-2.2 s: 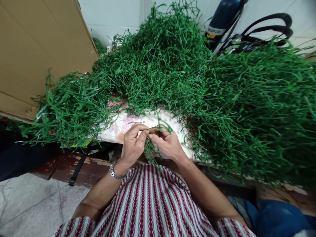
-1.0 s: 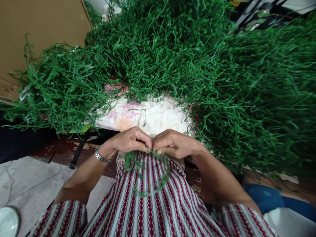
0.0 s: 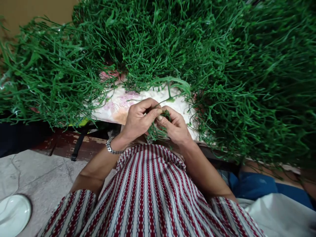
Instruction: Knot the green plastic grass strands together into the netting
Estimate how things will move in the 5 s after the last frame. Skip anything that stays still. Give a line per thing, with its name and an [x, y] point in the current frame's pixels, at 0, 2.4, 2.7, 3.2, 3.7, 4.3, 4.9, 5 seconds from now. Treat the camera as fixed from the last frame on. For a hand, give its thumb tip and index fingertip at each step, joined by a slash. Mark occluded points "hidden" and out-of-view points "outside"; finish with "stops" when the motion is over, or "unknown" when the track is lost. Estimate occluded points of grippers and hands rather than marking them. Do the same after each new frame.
branched green plastic grass strand: [160, 113] [157, 107] [152, 106] [152, 123] [152, 124] [153, 130] [151, 132] [151, 134]
left hand: [161, 110]/[161, 113] [167, 109]/[163, 116] [158, 110]/[160, 108] [159, 121]/[156, 120] [155, 116]/[152, 119] [151, 115]/[146, 122] [150, 116]/[145, 127] [148, 115]/[143, 126]
right hand: [156, 118]/[157, 118] [180, 124]/[177, 117] [164, 122]/[162, 123] [160, 124]/[157, 117] [156, 123]/[162, 129] [157, 129]/[155, 133] [156, 132]/[154, 138] [156, 135]/[154, 139]

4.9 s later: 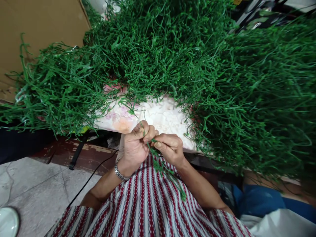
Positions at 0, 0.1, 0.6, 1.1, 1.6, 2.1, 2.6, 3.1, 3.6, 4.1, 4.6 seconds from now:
branched green plastic grass strand: [149, 142] [148, 144] [143, 134] [137, 126] [141, 132] [153, 136] [143, 126] [142, 124] [138, 123] [139, 121] [113, 111]
small bunch of green plastic sprigs: hidden hidden [158, 129] [158, 134] [156, 135] [156, 134] [156, 133] [159, 139] [163, 140] [155, 137] [188, 147]
left hand: [148, 128]/[143, 137] [146, 126]/[141, 136] [142, 124]/[140, 133] [147, 125]/[148, 122] [153, 131]/[153, 133] [154, 151]/[149, 155] [153, 128]/[150, 131] [152, 126]/[150, 131] [146, 123]/[141, 128] [152, 122]/[151, 130] [124, 116]/[123, 120]
right hand: [154, 142]/[151, 147] [153, 145]/[151, 149] [160, 131]/[154, 132] [151, 136]/[154, 138] [153, 138]/[151, 135] [155, 150]/[163, 155] [151, 136]/[151, 139] [151, 139]/[154, 144] [159, 140]/[156, 145] [144, 139]/[146, 136] [181, 144]/[181, 149]

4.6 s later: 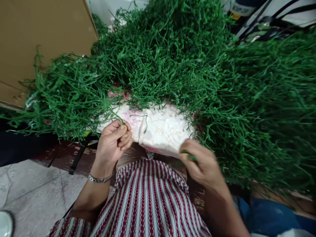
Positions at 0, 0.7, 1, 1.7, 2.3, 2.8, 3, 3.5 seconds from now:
small bunch of green plastic sprigs: [190, 156] hidden hidden outside hidden hidden hidden hidden
tangled clump of green plastic grass: hidden hidden hidden [145, 93] [170, 121] [164, 129] [160, 130] [161, 135]
left hand: [126, 124]/[126, 127] [43, 86]/[44, 81] [49, 88]/[47, 81] [145, 100]/[147, 83] [170, 142]/[176, 139] [144, 144]/[155, 138] [144, 134]/[143, 115] [155, 136]/[161, 125]

